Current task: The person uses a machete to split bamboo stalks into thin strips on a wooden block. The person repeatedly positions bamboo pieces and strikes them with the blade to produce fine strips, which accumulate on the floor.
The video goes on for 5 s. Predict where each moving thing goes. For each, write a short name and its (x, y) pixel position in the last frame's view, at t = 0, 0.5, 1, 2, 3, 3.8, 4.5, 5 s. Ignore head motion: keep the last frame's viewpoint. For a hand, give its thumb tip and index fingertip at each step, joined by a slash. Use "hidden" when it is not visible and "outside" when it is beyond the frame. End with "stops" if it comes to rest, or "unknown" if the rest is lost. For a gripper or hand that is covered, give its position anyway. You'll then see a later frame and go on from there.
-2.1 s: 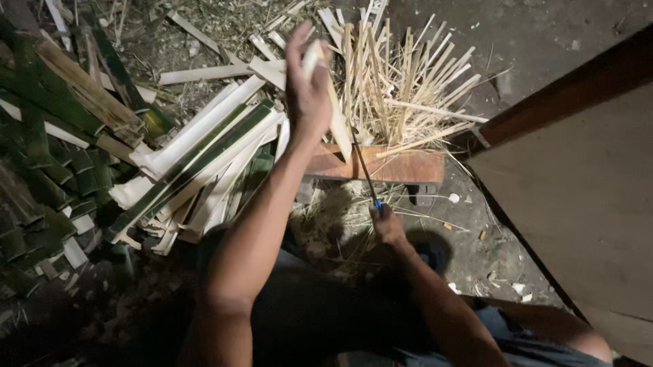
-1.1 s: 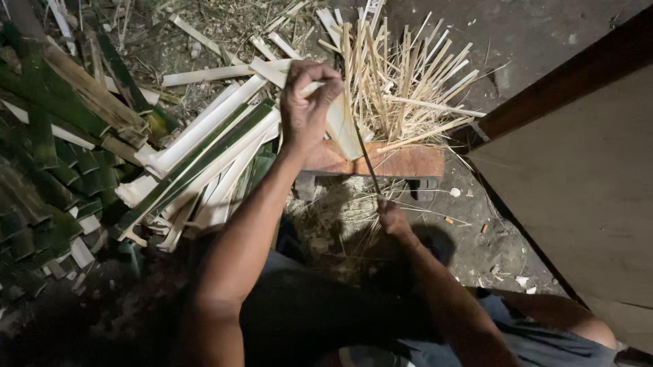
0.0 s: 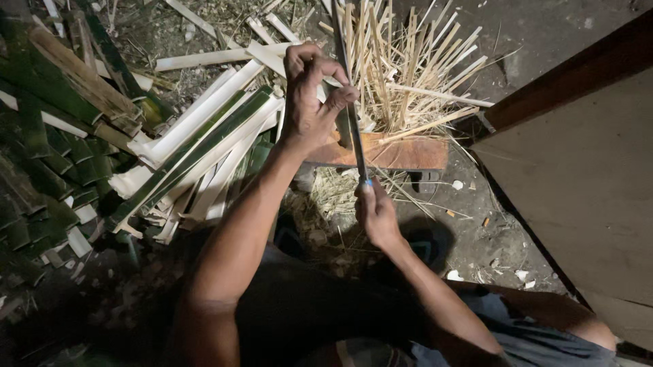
machete with blue handle: (351, 112) (352, 100) (357, 140) (381, 121) (351, 156) (356, 146) (347, 116) (344, 127)
green bamboo slat: (338, 110) (341, 109) (334, 106) (342, 45) (316, 124) (318, 115) (328, 102) (315, 97)
left hand: (358, 88)/(347, 68) (359, 79)/(343, 70) (343, 77)/(296, 51) (342, 95)/(340, 88) (282, 69)/(295, 71) (289, 69)/(307, 86) (348, 83)/(311, 54) (331, 88)/(278, 68)
right hand: (367, 193)/(361, 200) (366, 179)/(357, 184) (365, 185)/(361, 192) (406, 168)/(406, 173) (359, 189)/(359, 192) (371, 194)/(369, 196) (366, 189)/(360, 195) (358, 185)/(356, 194)

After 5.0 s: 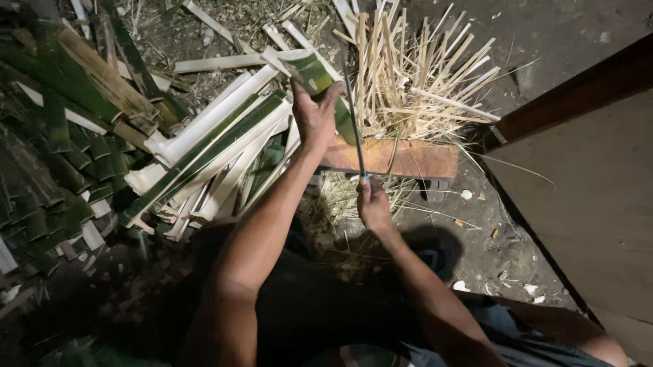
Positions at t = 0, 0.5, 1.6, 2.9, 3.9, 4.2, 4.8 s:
machete with blue handle: (354, 124) (370, 166) (214, 146) (311, 99) (435, 86) (437, 89) (416, 74)
green bamboo slat: (326, 92) (316, 63) (75, 106) hidden hidden hidden hidden
yellow-green bamboo slat: hidden hidden hidden (263, 91) (399, 134) (401, 138) (405, 128)
left hand: (343, 83)/(290, 62) (325, 98)/(309, 82) (152, 150)/(149, 149) (284, 130)/(269, 122) (410, 157)/(414, 104) (410, 160)/(423, 111) (395, 127)/(412, 99)
right hand: (366, 182)/(363, 192) (375, 198)/(371, 213) (259, 182)/(268, 194) (324, 175)/(326, 179) (437, 184)/(433, 161) (440, 187)/(435, 163) (445, 184)/(451, 159)

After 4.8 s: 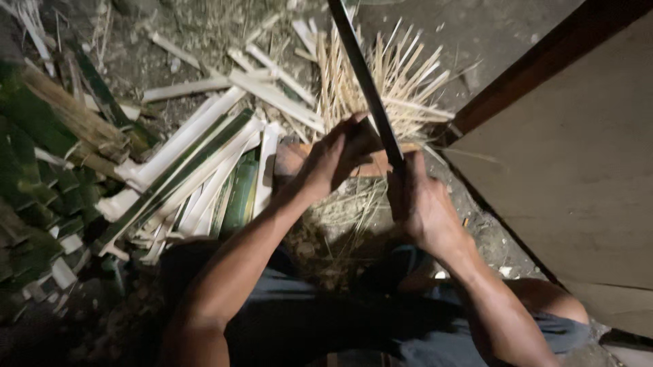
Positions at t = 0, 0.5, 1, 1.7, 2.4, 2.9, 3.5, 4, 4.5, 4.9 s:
machete with blue handle: (367, 87) (373, 74) (365, 84) (326, 165) (345, 144) (321, 156) (319, 152) (331, 151) (351, 158) (322, 117)
yellow-green bamboo slat: (362, 138) (370, 127) (349, 127) (296, 170) (319, 77) (282, 103) (276, 100) (286, 94) (293, 110) (303, 126)
left hand: (353, 138)/(367, 110) (359, 150)/(350, 103) unknown
right hand: (407, 189)/(409, 164) (407, 174)/(412, 159) (391, 159)/(403, 150) (345, 192)/(348, 182) (344, 173)/(345, 167) (331, 184)/(334, 184) (327, 175)/(336, 172) (342, 180)/(348, 179) (361, 200)/(368, 196) (350, 188)/(340, 198)

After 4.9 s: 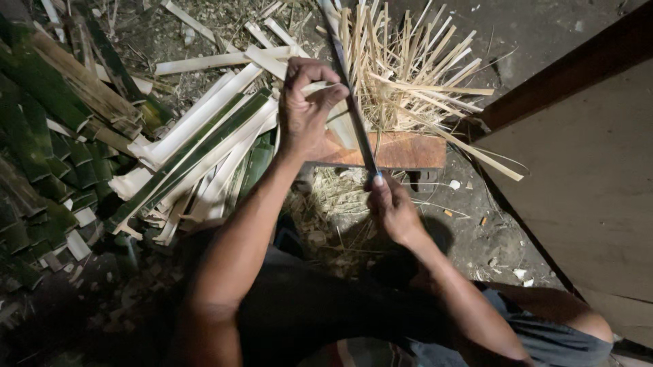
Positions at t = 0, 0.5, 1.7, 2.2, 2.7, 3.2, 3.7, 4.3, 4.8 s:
machete with blue handle: (352, 105) (364, 141) (356, 155) (338, 106) (358, 152) (372, 154) (385, 141) (323, 110) (328, 121)
yellow-green bamboo slat: (335, 114) (334, 110) (332, 114) (323, 103) (312, 92) (289, 60) (330, 76) (308, 108) (307, 120)
left hand: (347, 94)/(339, 81) (331, 75)/(321, 65) (346, 89)/(330, 78) (321, 75)/(306, 70) (319, 91)/(306, 81) (311, 95)/(293, 85) (339, 97)/(336, 89) (294, 64)/(298, 57) (294, 88)/(308, 101)
right hand: (379, 181)/(367, 191) (373, 178)/(370, 187) (366, 190)/(365, 202) (353, 179)/(348, 192) (365, 190)/(364, 199) (387, 191)/(384, 198) (403, 190)/(401, 201) (348, 183)/(340, 189) (357, 193)/(353, 205)

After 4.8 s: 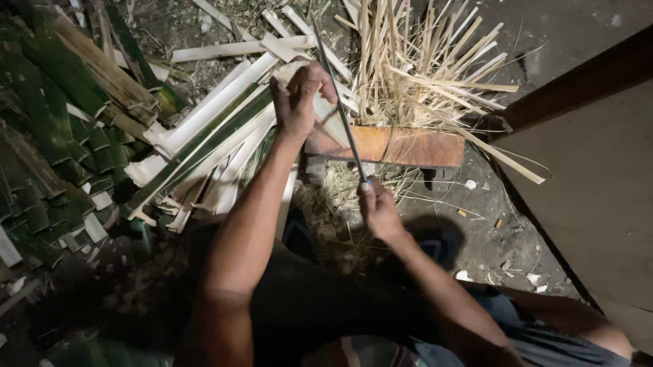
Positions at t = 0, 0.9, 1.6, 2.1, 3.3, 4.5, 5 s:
machete with blue handle: (342, 112) (362, 144) (363, 155) (305, 138) (288, 63) (334, 50) (375, 72)
yellow-green bamboo slat: (321, 110) (325, 94) (300, 70) (222, 91) (121, 45) stops
pale bamboo slat with dark green back: (242, 48) (242, 48) (242, 48) (242, 48) (242, 48) (218, 38) (294, 46)
left hand: (310, 77)/(324, 91) (333, 73)/(298, 50) (328, 100)/(321, 95) (285, 151)/(267, 137) (273, 104)/(274, 104) (281, 48)/(284, 48) (294, 32)/(280, 15)
right hand: (368, 188)/(363, 199) (367, 176)/(368, 187) (371, 189)/(368, 203) (332, 179)/(333, 195) (306, 116)/(313, 109) (331, 116)/(332, 114) (372, 136)/(378, 133)

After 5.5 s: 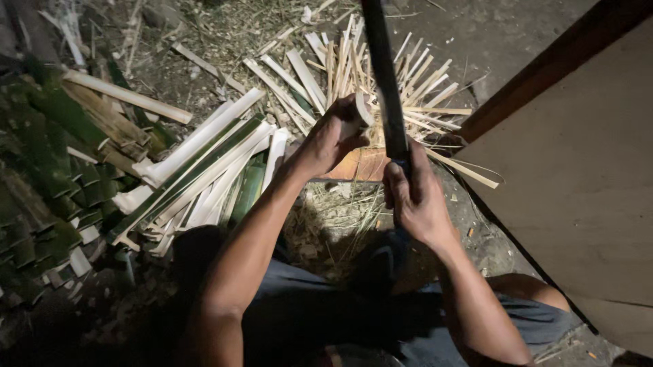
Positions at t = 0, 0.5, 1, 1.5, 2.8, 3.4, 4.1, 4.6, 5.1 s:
machete with blue handle: (385, 82) (395, 90) (398, 88) (385, 94) (350, 81) (341, 124) (322, 148) (353, 148) (329, 150)
pale bamboo slat with dark green back: (355, 117) (372, 143) (380, 141) (376, 150) (352, 120) (372, 119) (291, 101) (325, 82) (280, 107)
left hand: (352, 130)/(363, 100) (379, 163)/(378, 117) (385, 160)/(387, 118) (362, 146)/(373, 118) outside/(333, 0) (341, 61)/(320, 85) (284, 72)/(299, 83) (333, 59)/(347, 57) (258, 79)/(280, 88)
right hand: (394, 167)/(394, 144) (403, 182)/(399, 163) (412, 190)/(416, 161) (399, 184)/(408, 172) (390, 145)/(402, 126) (382, 169)/(387, 159) (330, 194)/(331, 190) (351, 176)/(356, 166) (340, 177)/(345, 179)

